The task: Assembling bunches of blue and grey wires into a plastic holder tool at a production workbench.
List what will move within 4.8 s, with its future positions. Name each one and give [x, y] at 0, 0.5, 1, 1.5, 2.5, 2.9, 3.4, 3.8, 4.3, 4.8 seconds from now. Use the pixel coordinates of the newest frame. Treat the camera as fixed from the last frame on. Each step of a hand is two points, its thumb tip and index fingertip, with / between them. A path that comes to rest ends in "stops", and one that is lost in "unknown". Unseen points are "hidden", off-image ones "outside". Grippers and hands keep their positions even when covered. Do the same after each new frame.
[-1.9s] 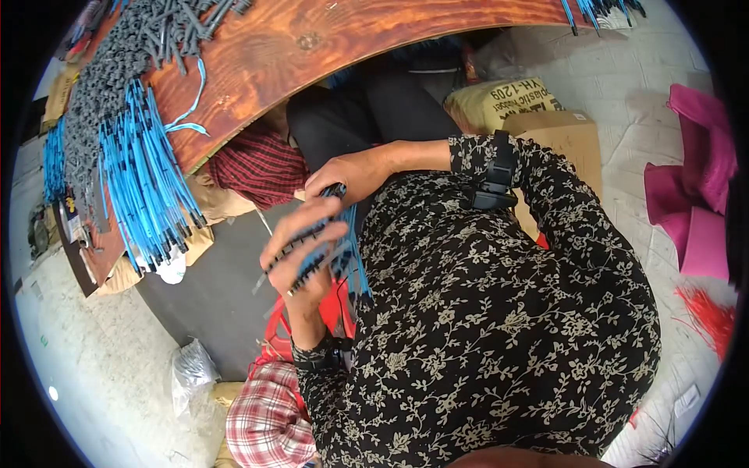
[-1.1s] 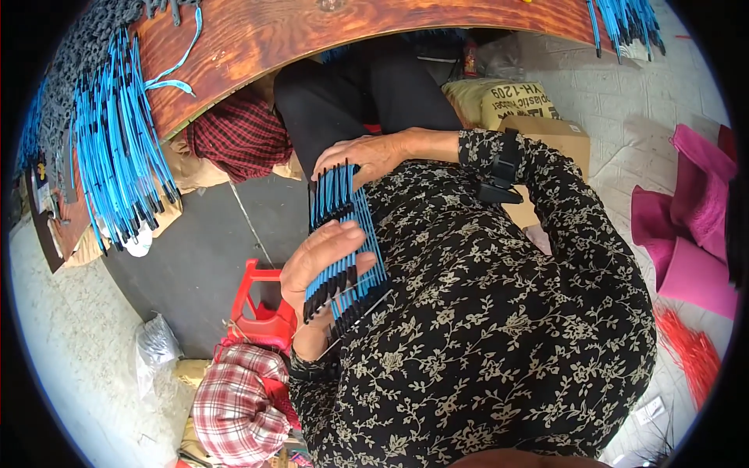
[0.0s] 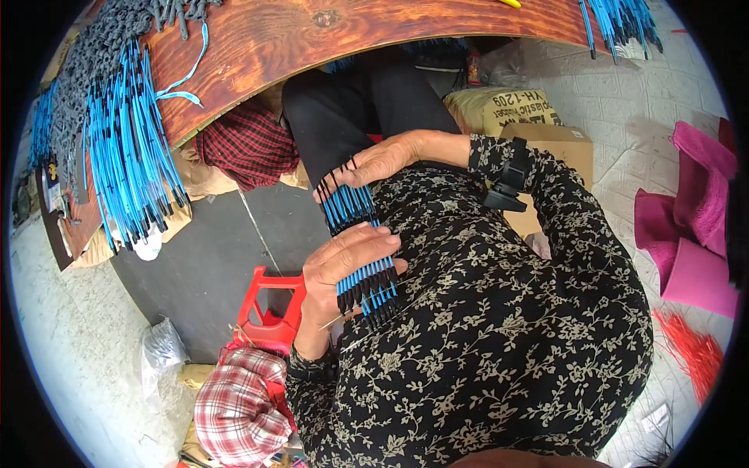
bundle of blue and black ribs: [357, 238] [371, 231] [387, 232] [393, 239] [388, 240] [384, 232] [389, 233] [391, 235] [385, 232] [381, 225]
left hand: [402, 279]/[397, 256] [418, 273]/[417, 246] [418, 289]/[431, 265] [386, 297]/[415, 299] [355, 163]/[371, 149] [353, 160]/[372, 147] [367, 163]/[385, 159] [369, 166]/[385, 160] [359, 159]/[372, 150] [355, 161]/[371, 156]
right hand: [349, 185]/[325, 202] [344, 179]/[334, 202] [348, 198]/[345, 216] [356, 208]/[351, 222] [350, 214]/[351, 233] [348, 209]/[356, 235] [392, 226]/[368, 214] [356, 111]/[330, 116] [294, 214]/[294, 215] outside

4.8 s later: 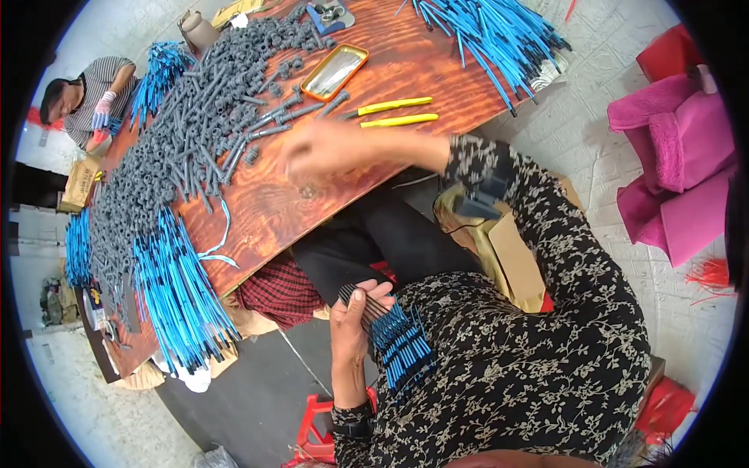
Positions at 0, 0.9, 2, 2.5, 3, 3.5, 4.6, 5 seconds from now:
right hand: [297, 180]/[288, 178] [323, 72]/[326, 70] [366, 272]/[355, 277] [363, 279]/[355, 277] [361, 283]/[353, 278] stops

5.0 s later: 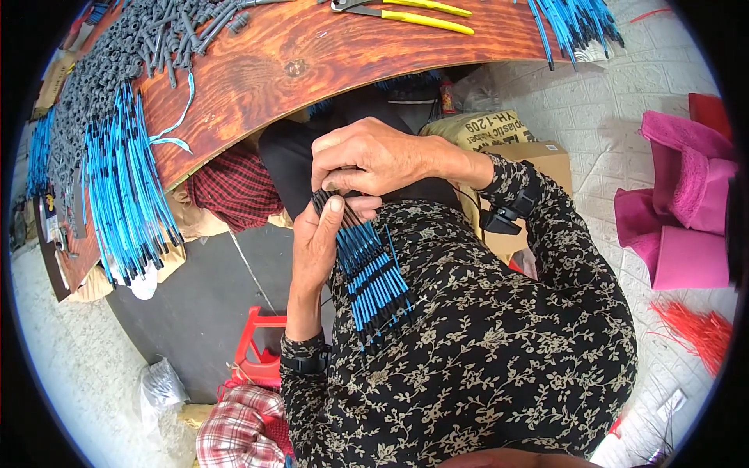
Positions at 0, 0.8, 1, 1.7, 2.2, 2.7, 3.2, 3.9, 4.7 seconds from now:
bundle of blue and black ribs: [365, 261] [365, 262] [364, 261] [360, 256] [362, 250] [363, 251] [356, 245] [357, 255] [360, 245]
thin metal wire: [325, 191] [318, 196] [314, 197] [317, 188] [311, 192] [315, 193] [305, 174] [299, 196] [299, 195]
left hand: [335, 197]/[355, 185] [322, 196]/[352, 187] [327, 195]/[354, 190] [334, 196]/[354, 200] [340, 205]/[358, 205] [364, 220]/[377, 215] [356, 215]/[368, 206] [357, 232]/[365, 221] [364, 232]/[372, 209]
right hand: [332, 186]/[326, 185] [327, 193]/[319, 190] [323, 197]/[317, 193] [352, 171]/[351, 164] [338, 190]/[325, 186] [306, 175]/[282, 216] [292, 145]/[312, 184] [272, 190]/[302, 199] [278, 196]/[300, 207]

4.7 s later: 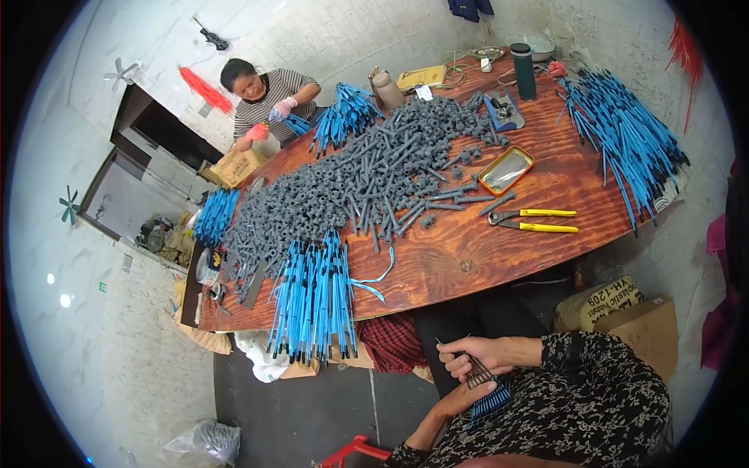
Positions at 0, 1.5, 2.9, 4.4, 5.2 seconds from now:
bundle of blue and black ribs: [488, 392] [496, 406] [490, 400] stops
left hand: [493, 383]/[503, 369] [470, 355]/[483, 350] [462, 350]/[468, 337] [433, 353]/[435, 344] [439, 359]/[445, 355]
right hand: [440, 347]/[454, 357] [451, 380]/[460, 387] [442, 372]/[452, 381] stops

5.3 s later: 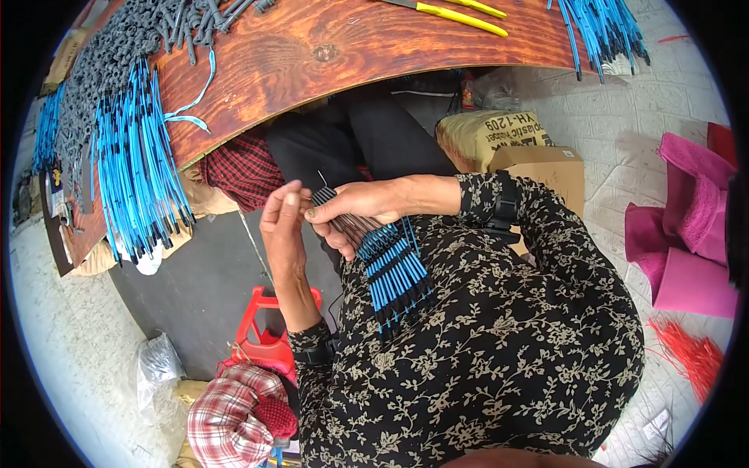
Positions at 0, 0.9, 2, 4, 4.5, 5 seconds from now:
bundle of blue and black ribs: [382, 249] [384, 252] [386, 256] [314, 193] [313, 183] [311, 182]
thin metal wire: [320, 190] [327, 175] [321, 191] hidden hidden hidden
left hand: [291, 195]/[295, 184] [314, 217]/[327, 186] [361, 253]/[402, 222] [328, 186]/[312, 165] [318, 194]/[302, 153] [283, 145]/[298, 122]
right hand: [310, 217]/[326, 235] [316, 216]/[327, 236] [365, 211]/[323, 196] [275, 204]/[262, 198] [269, 170]/[262, 177] [269, 175]/[264, 181]

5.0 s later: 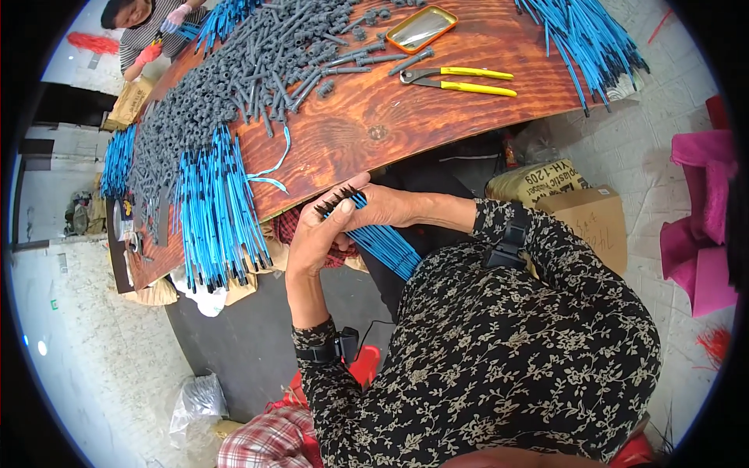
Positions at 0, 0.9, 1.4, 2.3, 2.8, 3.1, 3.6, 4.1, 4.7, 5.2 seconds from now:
left hand: [350, 204]/[361, 188] [336, 200]/[348, 180] [337, 199]/[342, 176] [329, 193]/[344, 190] [326, 194]/[344, 187] [326, 195]/[346, 186] [323, 194]/[345, 187] [314, 190]/[345, 181] [315, 191]/[342, 183] [316, 196]/[340, 188]
right hand: [340, 227]/[335, 233] [349, 198]/[329, 210] [341, 195]/[324, 216] [338, 213]/[324, 218] [348, 228]/[341, 232] [331, 210]/[330, 228] [349, 243]/[348, 235] [370, 229]/[340, 218] [375, 256]/[358, 248] [385, 253]/[380, 252]

